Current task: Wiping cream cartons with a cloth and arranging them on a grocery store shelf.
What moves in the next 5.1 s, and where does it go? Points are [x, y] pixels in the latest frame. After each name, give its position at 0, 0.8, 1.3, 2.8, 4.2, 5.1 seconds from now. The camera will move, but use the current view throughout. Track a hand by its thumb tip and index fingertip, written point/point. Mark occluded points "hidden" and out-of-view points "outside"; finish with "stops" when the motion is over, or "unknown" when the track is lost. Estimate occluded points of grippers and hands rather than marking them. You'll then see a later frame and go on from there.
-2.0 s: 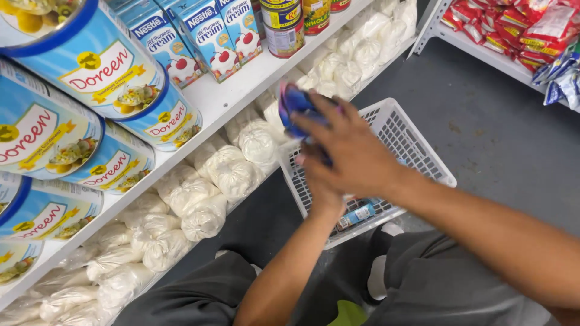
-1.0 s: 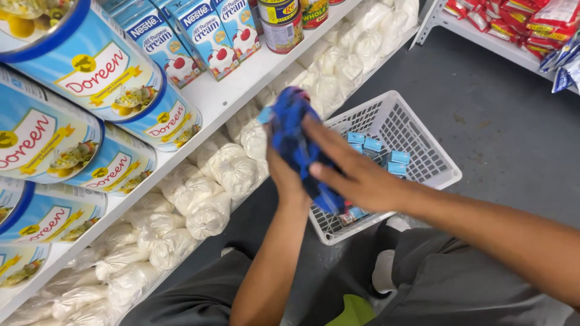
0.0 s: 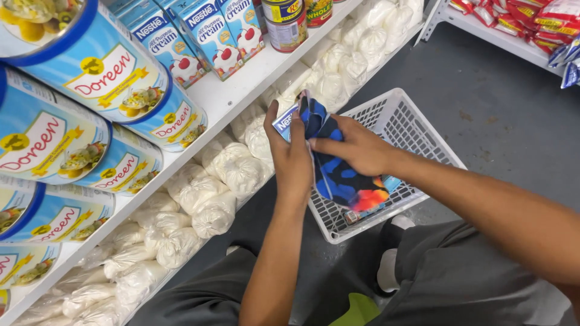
blue and orange patterned cloth: [337, 163] [329, 137] [346, 139] [351, 146] [416, 144] [398, 151]
blue Nestle cream carton: [295, 131] [290, 113] [218, 50] [184, 65] [185, 55] [185, 55]
blue Nestle cream carton: hidden hidden hidden hidden [361, 160] [352, 178]
left hand: [295, 115]/[272, 101] [311, 117]/[297, 104] [252, 60]/[180, 43] [281, 61]/[217, 64] [355, 176]/[349, 152] [351, 182]/[350, 180]
right hand: [313, 150]/[313, 139] [314, 148]/[324, 105] [333, 141]/[337, 128] [335, 143]/[343, 134] [406, 135]/[398, 120] [380, 144]/[375, 129]

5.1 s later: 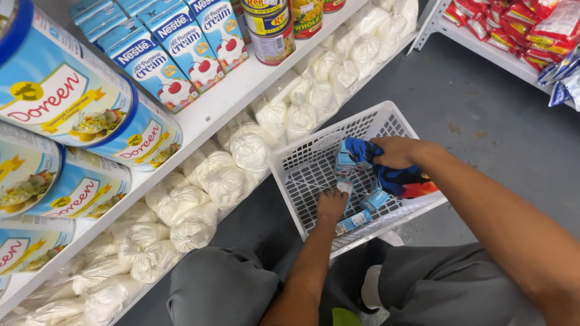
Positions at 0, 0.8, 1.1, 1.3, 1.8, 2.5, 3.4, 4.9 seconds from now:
blue and orange patterned cloth: [391, 170] [360, 147] [328, 187] [330, 171] [271, 219] [313, 218] [327, 234] [343, 220]
blue Nestle cream carton: [343, 191] [323, 149] [289, 164] [282, 171] [261, 162] [282, 157] [285, 164] [294, 192]
left hand: [343, 195]/[342, 193] [305, 143]/[307, 139] [268, 152]/[291, 148] [269, 161]/[294, 152] [269, 157]/[306, 156] [280, 163]/[304, 150] [263, 160]/[292, 158] [267, 159]/[281, 145]
right hand: [373, 163]/[369, 145] [346, 138]/[351, 130] [309, 169]/[317, 167] [314, 153]/[313, 141] [277, 222]/[261, 181] [297, 182]/[294, 155] [308, 200]/[301, 176] [313, 187]/[298, 167]

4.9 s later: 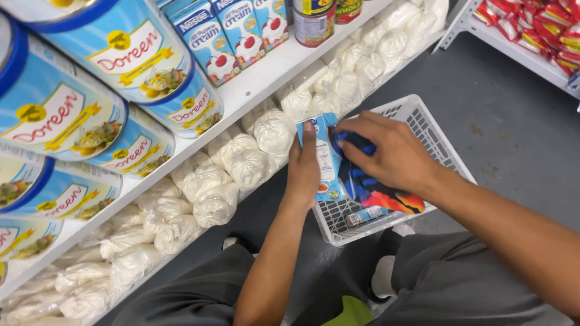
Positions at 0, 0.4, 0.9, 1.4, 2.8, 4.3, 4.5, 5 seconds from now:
blue and orange patterned cloth: [370, 179] [363, 183] [373, 190] [362, 194] [368, 176] [357, 186] [392, 166] [387, 161]
blue Nestle cream carton: [324, 158] [316, 154] [319, 153] [299, 147] [329, 149] [334, 150] [347, 147] [346, 146]
left hand: [305, 123]/[313, 117] [290, 127]/[310, 125] [291, 125]/[321, 131] [266, 134]/[293, 128] [300, 123]/[310, 109] [314, 122]/[327, 106] [349, 146]/[345, 112] [355, 170]/[342, 119]
right hand: [344, 150]/[333, 131] [338, 157]/[327, 138] [343, 160]/[331, 144] [338, 175]/[328, 165] [352, 149]/[346, 133] [341, 165]/[333, 150] [367, 129]/[363, 111] [364, 127]/[359, 113]

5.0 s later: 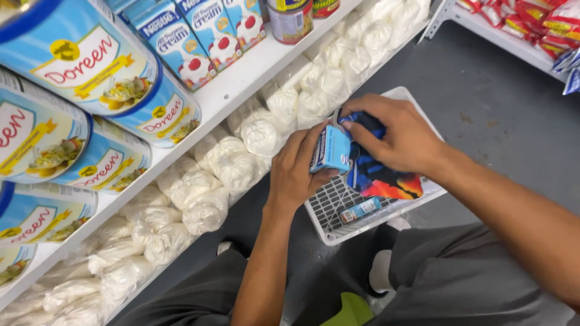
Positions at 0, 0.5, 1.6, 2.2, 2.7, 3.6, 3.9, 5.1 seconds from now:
blue and orange patterned cloth: [376, 163] [382, 161] [356, 185] [357, 166] [356, 170] [336, 181] [353, 161] [333, 204]
blue Nestle cream carton: [332, 150] [338, 152] [319, 166] [321, 171] [324, 167] [324, 165] [332, 178] [292, 155]
left hand: [343, 176]/[326, 121] [348, 166]/[332, 123] [311, 128]/[314, 116] [321, 131]/[322, 121] [303, 132]/[313, 123] [302, 141]/[312, 132] [310, 137]/[319, 128] [272, 142]/[293, 136]
right hand: [350, 128]/[344, 114] [353, 132]/[344, 117] [337, 168]/[326, 156] [336, 149]/[326, 131] [333, 152]/[326, 138] [329, 178]/[320, 166] [329, 134]/[322, 120] [314, 180]/[311, 166]

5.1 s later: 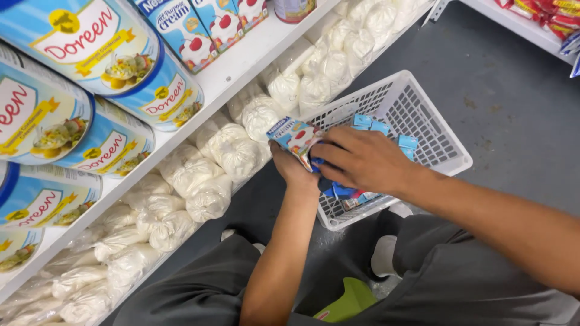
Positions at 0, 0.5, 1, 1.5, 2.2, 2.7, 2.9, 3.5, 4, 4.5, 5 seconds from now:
blue and orange patterned cloth: [340, 186] [340, 166] [367, 140] [344, 149] [370, 159] [359, 146] [358, 135] [381, 137] [382, 129] [422, 141] [409, 159]
blue Nestle cream carton: [297, 140] [294, 140] [336, 149] [326, 156] [329, 143] [311, 98] [308, 78] [256, 4] [265, 29] stops
left hand: [277, 127]/[298, 121] [270, 129]/[293, 118] [303, 115]/[325, 107] [272, 136]/[300, 107] [346, 138]/[308, 109] [326, 113]/[309, 102] [324, 93]/[299, 80] [261, 15]/outside [353, 82]/[349, 70] [363, 156]/[352, 132] [361, 153]/[346, 133]
right hand: [321, 162]/[317, 148] [325, 152]/[324, 140] [346, 104]/[347, 79] [325, 135]/[318, 121] [344, 115]/[331, 110] [334, 126]/[334, 113] [331, 113]/[340, 99] [349, 126]/[358, 119] [356, 99]/[353, 85] [407, 129]/[402, 114] [394, 147]/[393, 138]

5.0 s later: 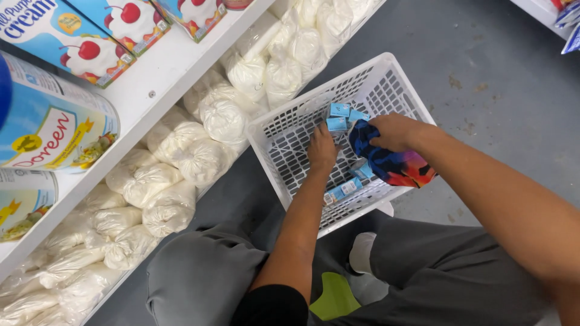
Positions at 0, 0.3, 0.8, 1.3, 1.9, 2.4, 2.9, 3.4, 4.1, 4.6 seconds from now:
blue and orange patterned cloth: [388, 156] [381, 152] [359, 166] [329, 166] [336, 154] [324, 187] [331, 207] [301, 211] [334, 207] [330, 216]
blue Nestle cream carton: [336, 125] [332, 137] [290, 148] [261, 148] [261, 155] [269, 163] [265, 181] [252, 168] [258, 193] [252, 202]
left hand: [337, 145]/[320, 122] [335, 142]/[323, 134] [255, 117]/[286, 110] [222, 130]/[259, 106] [221, 135]/[262, 108] [238, 108]/[277, 108] [249, 122]/[283, 120] [228, 120]/[285, 119] [241, 117]/[264, 112] [226, 116]/[266, 110]
right hand: [372, 142]/[371, 130] [368, 138]/[365, 125] [321, 142]/[309, 105] [307, 157]/[308, 134] [308, 128]/[315, 107] [291, 164]/[290, 146] [299, 173]/[299, 160] [287, 203]/[284, 177] [308, 179]/[309, 156] [302, 189]/[319, 173]

